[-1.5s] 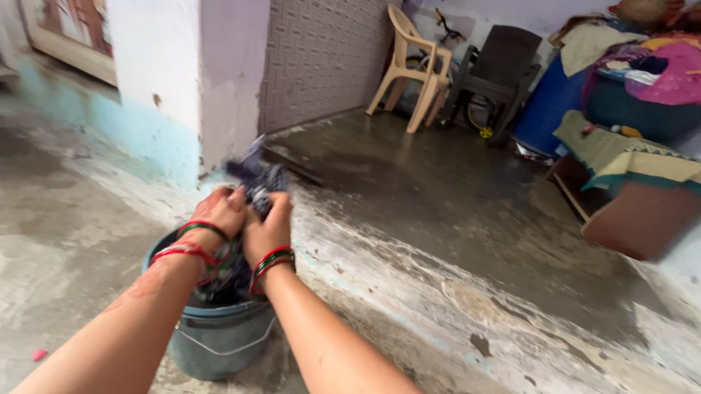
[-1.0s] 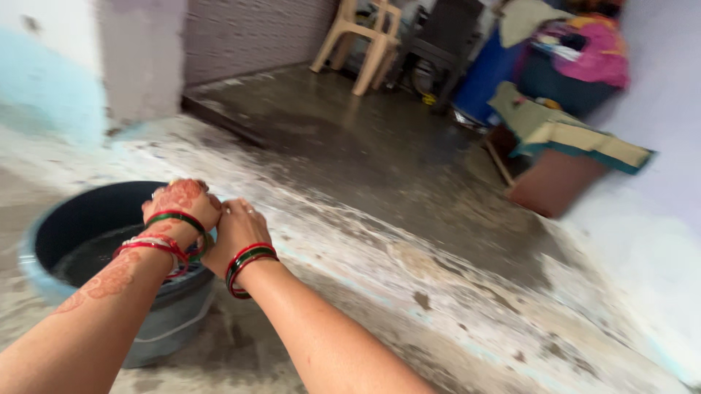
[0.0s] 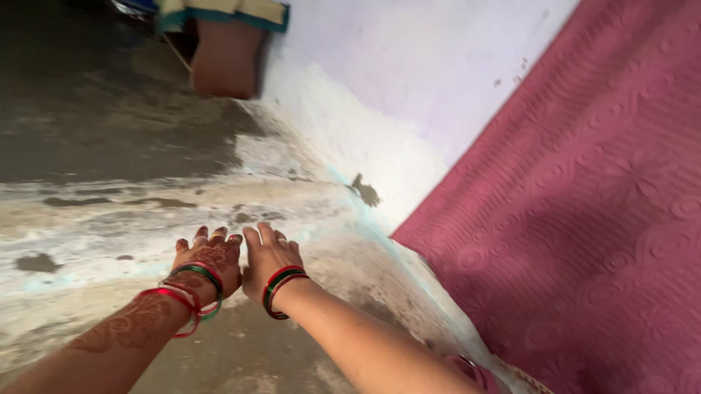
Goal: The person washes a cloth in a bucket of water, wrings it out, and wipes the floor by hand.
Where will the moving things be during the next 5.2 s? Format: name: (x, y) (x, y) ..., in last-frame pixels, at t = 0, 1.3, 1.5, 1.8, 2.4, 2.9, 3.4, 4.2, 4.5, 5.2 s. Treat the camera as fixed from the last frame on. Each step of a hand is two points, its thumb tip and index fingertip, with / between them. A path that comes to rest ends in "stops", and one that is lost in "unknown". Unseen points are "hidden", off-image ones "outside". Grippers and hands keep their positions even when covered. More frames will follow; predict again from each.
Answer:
pink slipper: (473, 374) outside (413, 356) (336, 291) outside hidden hidden hidden hidden hidden
pink slipper: hidden outside outside (316, 347) outside hidden hidden hidden hidden hidden
left hand: (236, 271)/(234, 238) outside/(448, 389) (427, 383)/(418, 359) (297, 316)/(290, 305) outside unknown
right hand: (246, 272)/(248, 228) outside (414, 391)/(417, 386) (290, 320)/(294, 317) outside outside unknown

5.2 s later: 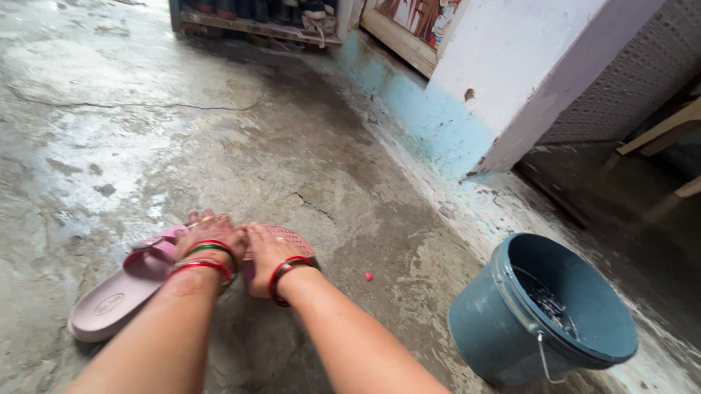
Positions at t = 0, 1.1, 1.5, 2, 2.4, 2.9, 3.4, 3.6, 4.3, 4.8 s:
dark blue patterned cloth: (553, 310) (553, 310) (553, 310) hidden hidden hidden (502, 301) (510, 299) (542, 287) (575, 276)
pink slipper: (268, 247) (199, 239) (120, 268) hidden hidden hidden hidden hidden hidden hidden
left hand: (245, 228)/(227, 227) (257, 234)/(233, 233) (263, 216)/(240, 216) (475, 236)/(465, 229) (510, 290)/(506, 281) (478, 307)/(468, 299) (493, 288)/(481, 280) (479, 314)/(467, 297) (481, 330)/(472, 279) (597, 254)/(558, 219)
right hand: (257, 284)/(253, 226) (223, 291)/(257, 266) (235, 290)/(246, 244) (480, 254)/(492, 222) (503, 312)/(498, 294) (482, 311)/(487, 306) (504, 317)/(505, 284) (484, 330)/(486, 309) (486, 295)/(484, 289) (598, 231)/(600, 233)

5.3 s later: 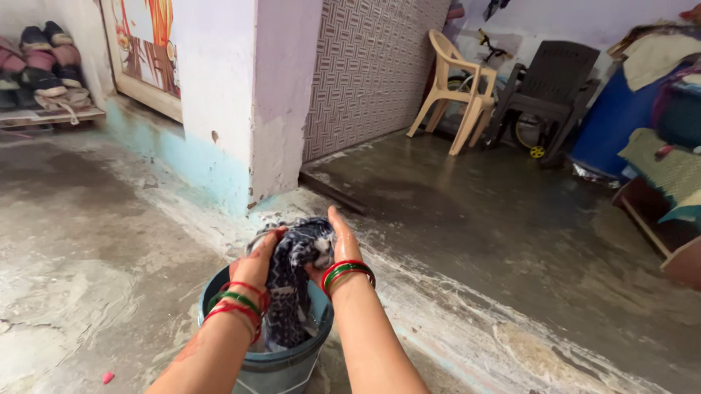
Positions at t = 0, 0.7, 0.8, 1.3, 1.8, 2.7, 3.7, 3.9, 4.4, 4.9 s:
dark blue patterned cloth: (291, 268) (263, 279) (259, 285) (263, 283) (296, 267) (279, 261) (264, 284) (254, 282) (359, 253) (439, 346)
left hand: (274, 230)/(269, 249) (237, 254)/(246, 257) (233, 266)/(245, 272) (248, 249)/(262, 255) (304, 247)/(291, 244) (283, 247)/(269, 235) (285, 330)/(306, 323) (280, 327)/(294, 321) (328, 303)/(357, 292) (319, 339)/(297, 312)
right hand: (330, 216)/(317, 225) (281, 241)/(304, 243) (258, 259)/(287, 248) (273, 245)/(285, 251) (326, 247)/(297, 247) (319, 245)/(315, 246) (259, 263)/(264, 270) (262, 260)/(266, 263) (366, 216)/(376, 225) (316, 284)/(317, 303)

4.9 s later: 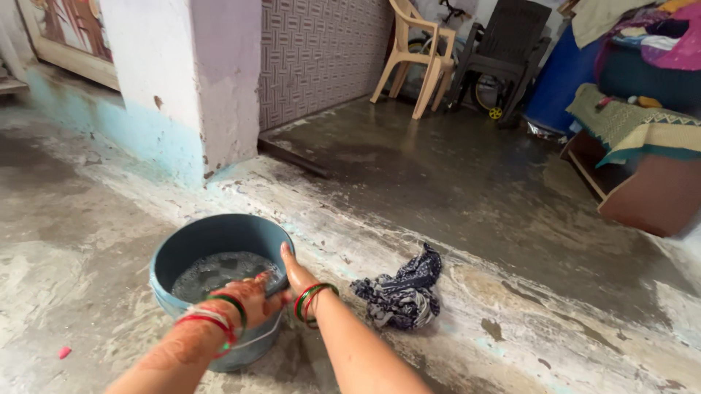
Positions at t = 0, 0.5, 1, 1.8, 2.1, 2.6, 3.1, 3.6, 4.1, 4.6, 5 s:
blue-grey bucket with wire handle: (222, 287) (224, 286) (215, 296) (204, 242) (152, 206) hidden hidden hidden hidden hidden hidden
left hand: (287, 289)/(264, 268) (258, 370)/(276, 276) (250, 289)/(245, 285) (246, 209)/(254, 231) (209, 189)/(216, 203) outside unknown
right hand: (282, 240)/(286, 260) (292, 248)/(291, 268) (251, 243)/(264, 245) (244, 216)/(229, 220) (209, 191)/(190, 201) outside unknown

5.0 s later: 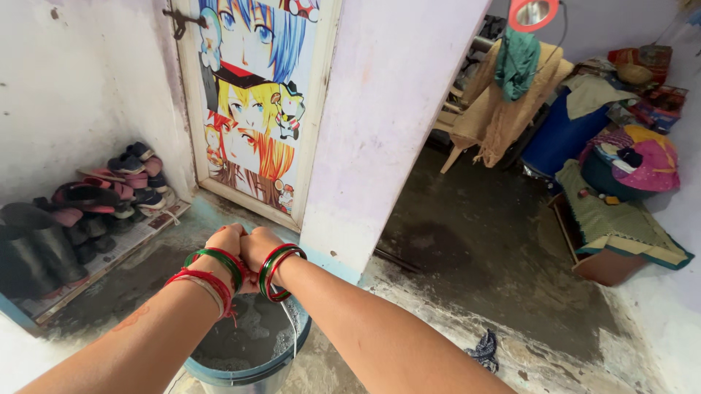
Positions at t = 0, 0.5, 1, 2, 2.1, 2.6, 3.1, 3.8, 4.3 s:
blue-grey bucket with wire handle: (245, 337) (255, 282) (226, 271) outside outside outside outside outside outside
left hand: (247, 232)/(248, 240) (246, 216)/(247, 219) (209, 211)/(213, 214) outside outside outside outside outside outside
right hand: (236, 244)/(237, 258) (240, 223)/(243, 234) (205, 219)/(213, 230) outside outside outside outside outside outside

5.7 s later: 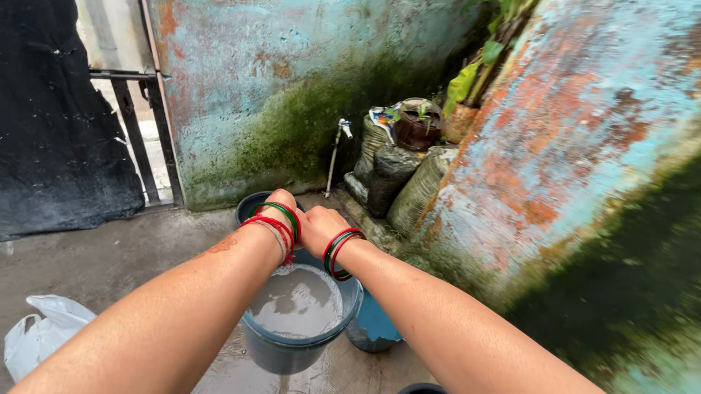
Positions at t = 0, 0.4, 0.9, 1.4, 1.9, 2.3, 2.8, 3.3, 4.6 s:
blue-grey bucket with wire handle: (298, 309) (292, 254) (294, 237) (303, 247) (304, 260) (306, 267) (310, 260) (315, 255) (323, 252)
left hand: (298, 224)/(298, 233) (289, 203)/(289, 212) (293, 214)/(292, 224) (302, 239)/(299, 248) (304, 257)/(300, 264) (297, 266)/(297, 256) (312, 255)/(311, 258) (325, 229)/(323, 224) (324, 241)/(312, 232)
right hand: (294, 208)/(303, 235) (288, 188)/(294, 207) (290, 201)/(291, 209) (297, 232)/(299, 234) (297, 258)/(300, 260) (286, 286)/(291, 286) (302, 270)/(307, 273) (322, 232)/(324, 230) (330, 240)/(344, 241)

